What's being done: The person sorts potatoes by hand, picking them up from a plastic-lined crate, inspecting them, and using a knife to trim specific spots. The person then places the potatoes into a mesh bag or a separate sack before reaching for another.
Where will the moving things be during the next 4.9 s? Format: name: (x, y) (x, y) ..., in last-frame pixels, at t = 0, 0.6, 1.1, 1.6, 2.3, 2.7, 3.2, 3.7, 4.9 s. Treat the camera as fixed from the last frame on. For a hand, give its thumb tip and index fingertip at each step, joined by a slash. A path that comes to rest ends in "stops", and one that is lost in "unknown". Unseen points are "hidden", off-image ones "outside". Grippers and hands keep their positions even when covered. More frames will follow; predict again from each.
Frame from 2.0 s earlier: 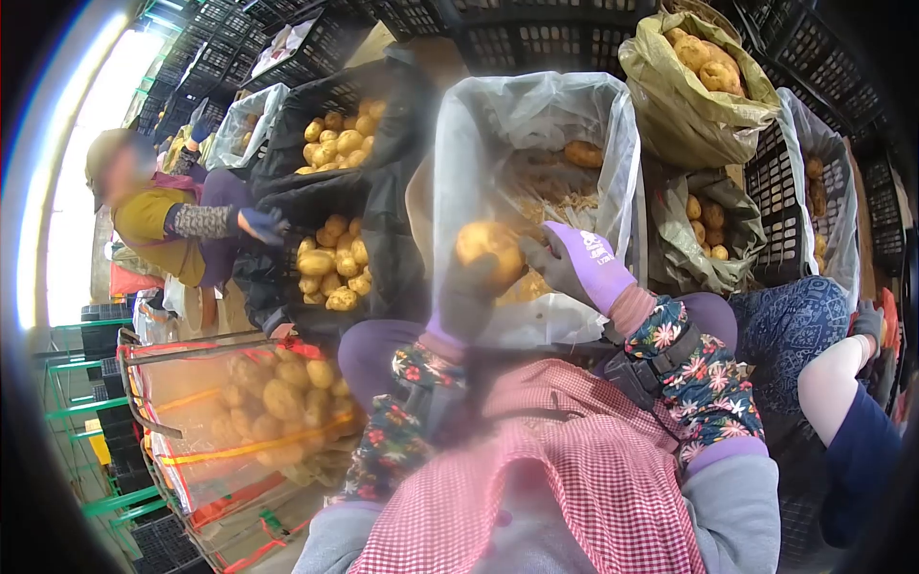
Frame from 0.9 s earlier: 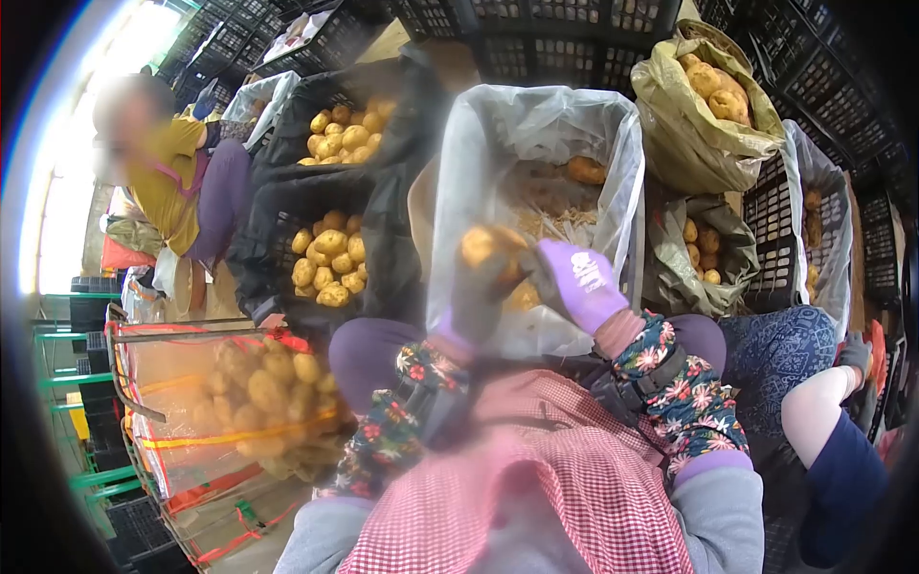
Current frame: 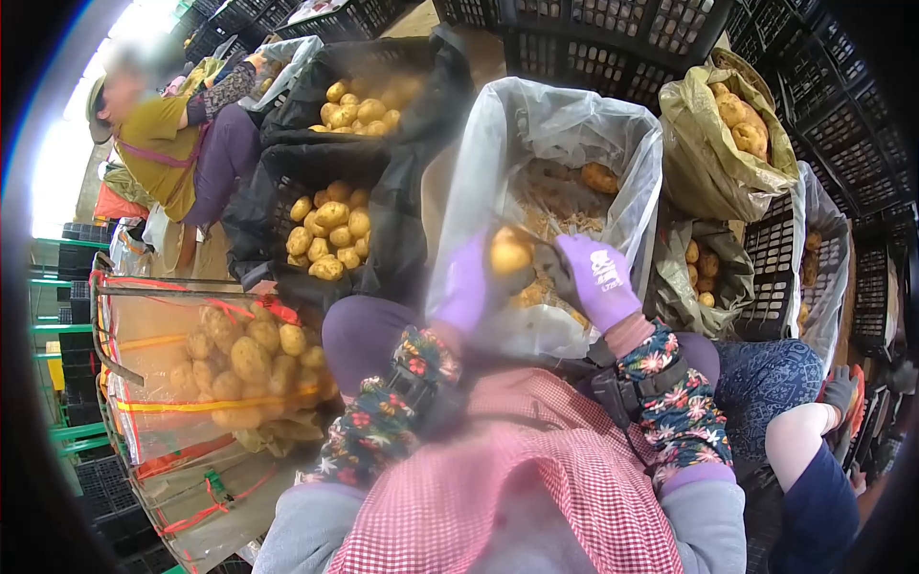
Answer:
knife with red handle: (537, 241) (585, 198) (657, 189) (621, 207) (571, 232) (575, 202) (556, 222) (540, 240) (547, 222)
yellow potato: (510, 253) (344, 254) hidden hidden hidden hidden hidden hidden hidden
oval yellow potato: hidden hidden hidden hidden (533, 250) (530, 233) stops
left hand: (528, 272)/(505, 231) (330, 235)/(336, 229) (542, 291)/(546, 283) (559, 281)/(556, 276) (521, 238)/(532, 238) (532, 254)/(514, 199) stops
right hand: (548, 265)/(560, 257) (590, 224)/(598, 233) (634, 236)/(631, 225) (605, 258)/(615, 229) (548, 252)/(553, 251) (576, 207)/(560, 220) (556, 242)/(564, 249) (551, 246)/(555, 249) (549, 237)/(557, 249)

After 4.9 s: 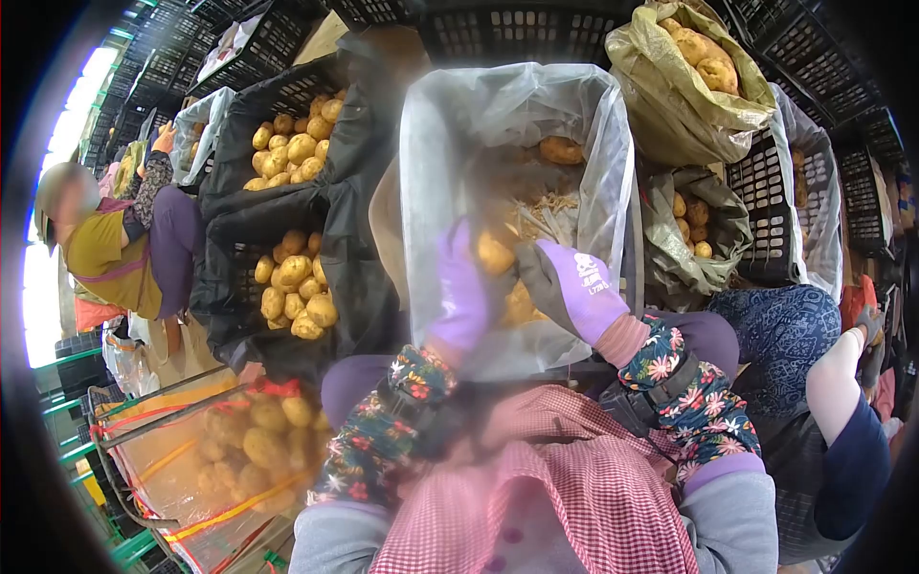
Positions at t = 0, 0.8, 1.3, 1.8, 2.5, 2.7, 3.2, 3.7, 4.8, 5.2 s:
knife with red handle: (517, 238) (529, 236) (518, 237) (524, 226) (529, 228) (522, 247) (510, 267) (505, 274) (505, 265) (503, 267)
oval yellow potato: (495, 253) (499, 254) (494, 257) (491, 254) (491, 268) (484, 271) (494, 288) (493, 289) (487, 283) (485, 279)
left hand: (512, 271)/(473, 219) (513, 273)/(482, 218) (517, 282)/(495, 227) (520, 277)/(498, 225) (511, 284)/(500, 231) (513, 295)/(496, 232) (530, 296)/(514, 250) (528, 299)/(512, 257) (504, 279)/(489, 241) (490, 271)/(484, 242)
right hand: (523, 258)/(536, 265) (532, 262)/(543, 266) (529, 258)/(537, 260) (534, 260)/(543, 250) (522, 256)/(538, 243) (513, 284)/(536, 255) (518, 314)/(540, 285) (519, 308)/(536, 282) (519, 280)/(535, 278) (525, 287)/(537, 279)

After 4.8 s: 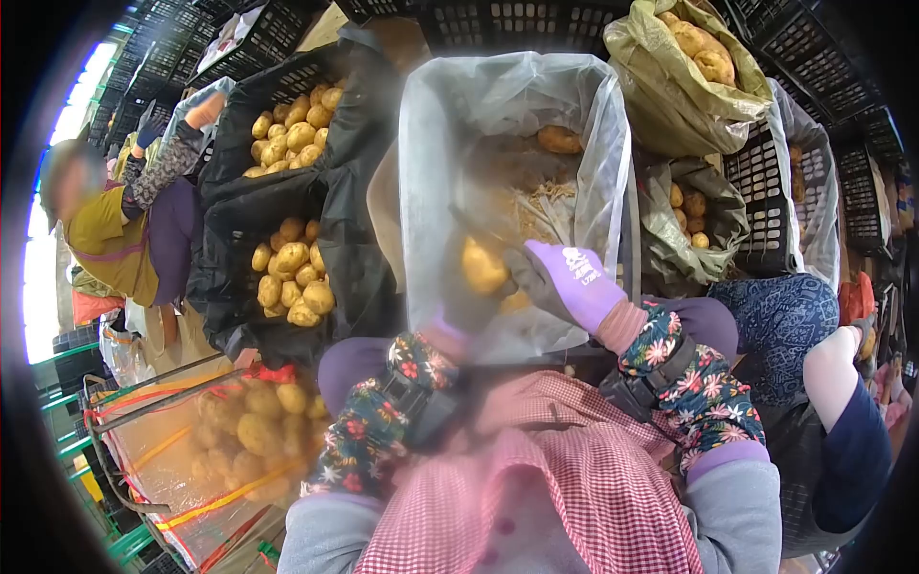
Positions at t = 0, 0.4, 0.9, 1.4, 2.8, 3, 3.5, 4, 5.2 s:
knife with red handle: (503, 245) (501, 248) (496, 252) (521, 223) (555, 193) (600, 169) (663, 168) (642, 163) (624, 169)
oval yellow potato: (484, 264) (482, 261) (480, 256) (476, 258) (410, 206) (282, 250) hidden hidden hidden
left hand: (501, 260)/(486, 223) (487, 252)/(482, 224) (497, 262)/(492, 227) (484, 254)/(485, 229) (408, 212)/(414, 198) (307, 252)/(297, 237) (546, 285)/(547, 277) (546, 285)/(546, 276) (534, 227)/(536, 213)
right hand: (517, 260)/(533, 259) (522, 267)/(535, 260) (519, 268)/(533, 266) (519, 249)/(531, 251) (536, 230)/(550, 202) (576, 188)/(580, 191) (643, 169)/(623, 190) (615, 199)/(614, 200) (612, 170)/(592, 192)

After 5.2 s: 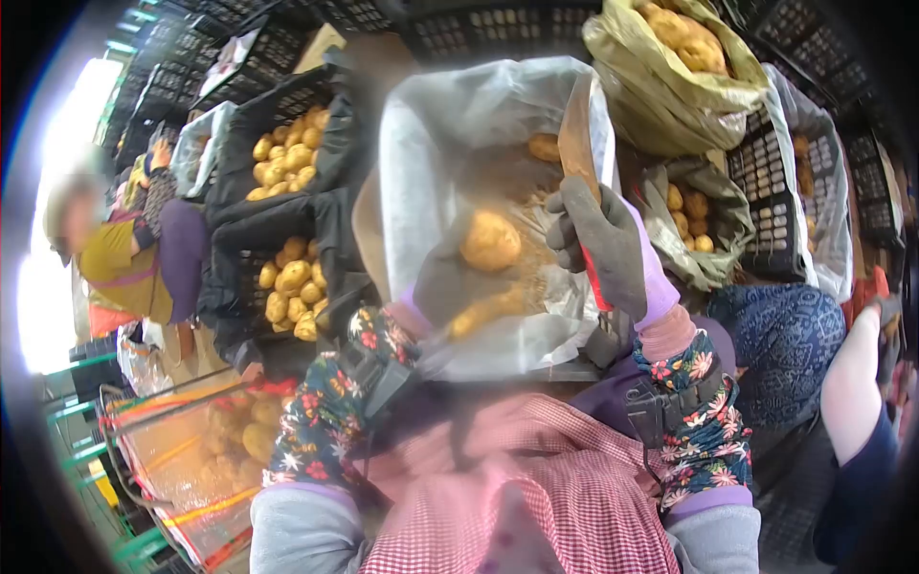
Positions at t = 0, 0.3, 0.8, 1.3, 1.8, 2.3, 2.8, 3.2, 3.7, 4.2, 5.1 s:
knife with red handle: (582, 179) (516, 218) (494, 235) (479, 250) (505, 232) (525, 200) (503, 234) (500, 236) (537, 189) (546, 203) (597, 198)
round yellow potato: (490, 241) (469, 248) (463, 252) (462, 253) (467, 253) (478, 259) (451, 240) (450, 241) (450, 250) (482, 274) hidden
left hand: (498, 246)/(507, 230) (502, 275)/(466, 226) (494, 273)/(465, 229) (491, 279)/(465, 230) (489, 274)/(476, 238) (491, 286)/(478, 230) (428, 246)/(442, 208) (428, 249)/(442, 209) (475, 265)/(461, 231) (498, 297)/(493, 246) unknown
right hand: (565, 182)/(552, 206) (511, 234)/(533, 238) (495, 259)/(516, 260) (505, 263)/(521, 259) (504, 254)/(522, 249) (508, 227)/(518, 233) (484, 262)/(522, 249) (485, 260)/(527, 262) (516, 225)/(532, 209) (518, 215)/(515, 217) (585, 198)/(558, 185)

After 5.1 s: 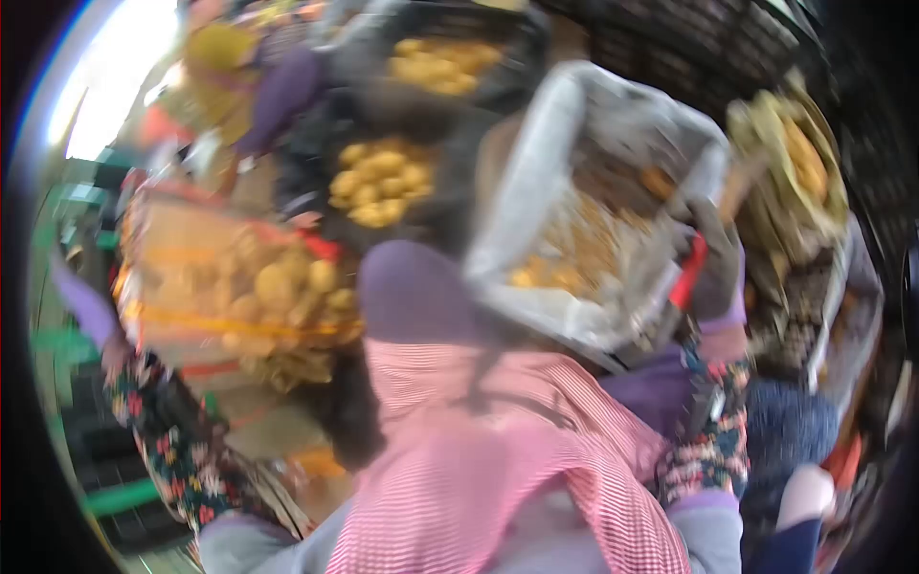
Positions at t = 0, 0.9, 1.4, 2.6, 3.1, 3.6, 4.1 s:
knife with red handle: (714, 222) (734, 215) (715, 210) hidden (670, 186) (673, 198) (667, 200)
left hand: (61, 242)/(71, 211) (565, 295)/(572, 286) (606, 186)/(618, 216) (566, 179)/(606, 203) (581, 211)/(606, 223) (575, 208)/(602, 219) (572, 202)/(602, 215)
right hand: (708, 217)/(690, 199) (719, 201)/(698, 197) (696, 205)/(686, 204) (607, 258)/(623, 258) (643, 192)/(639, 197) (653, 189)/(641, 202) (646, 200)/(638, 217)

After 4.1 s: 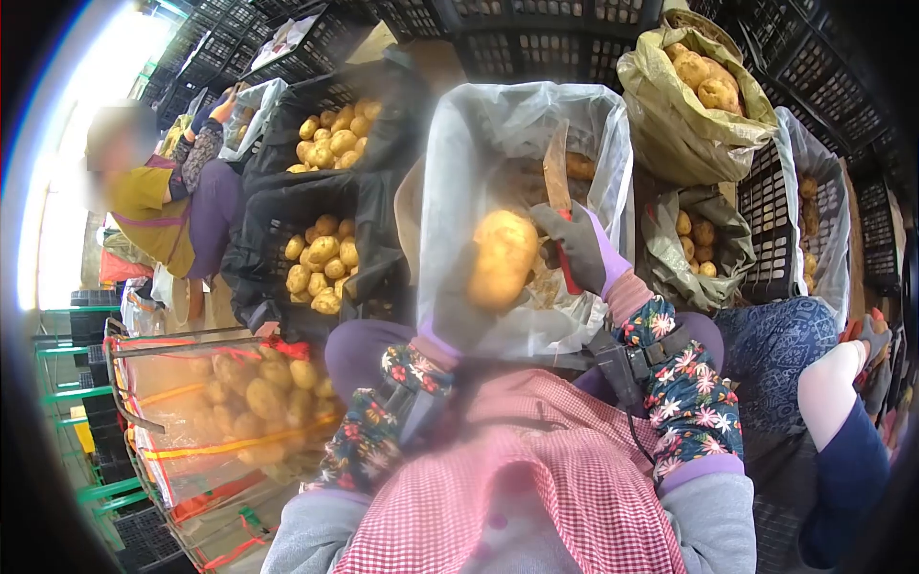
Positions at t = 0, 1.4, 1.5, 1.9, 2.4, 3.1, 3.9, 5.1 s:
knife with red handle: (559, 198) (612, 186) (617, 179) (629, 181) (558, 188) (554, 203) (521, 203) (514, 217)
golden potato: hidden hidden hidden hidden (509, 254) (504, 244) (500, 263) (499, 276)
left hand: (466, 244)/(505, 237) (502, 290)/(507, 283) (505, 306)/(508, 300) (494, 300)/(494, 292) (512, 273)/(510, 227) (521, 271)/(496, 218) (469, 238)/(514, 244) (486, 248)/(512, 248)
right hand: (536, 208)/(537, 225) (596, 176)/(573, 178) (602, 174)/(583, 174) (602, 177)/(583, 185) (552, 203)/(552, 215) (521, 223)/(525, 216) (510, 244)/(516, 206) (503, 256)/(508, 231)

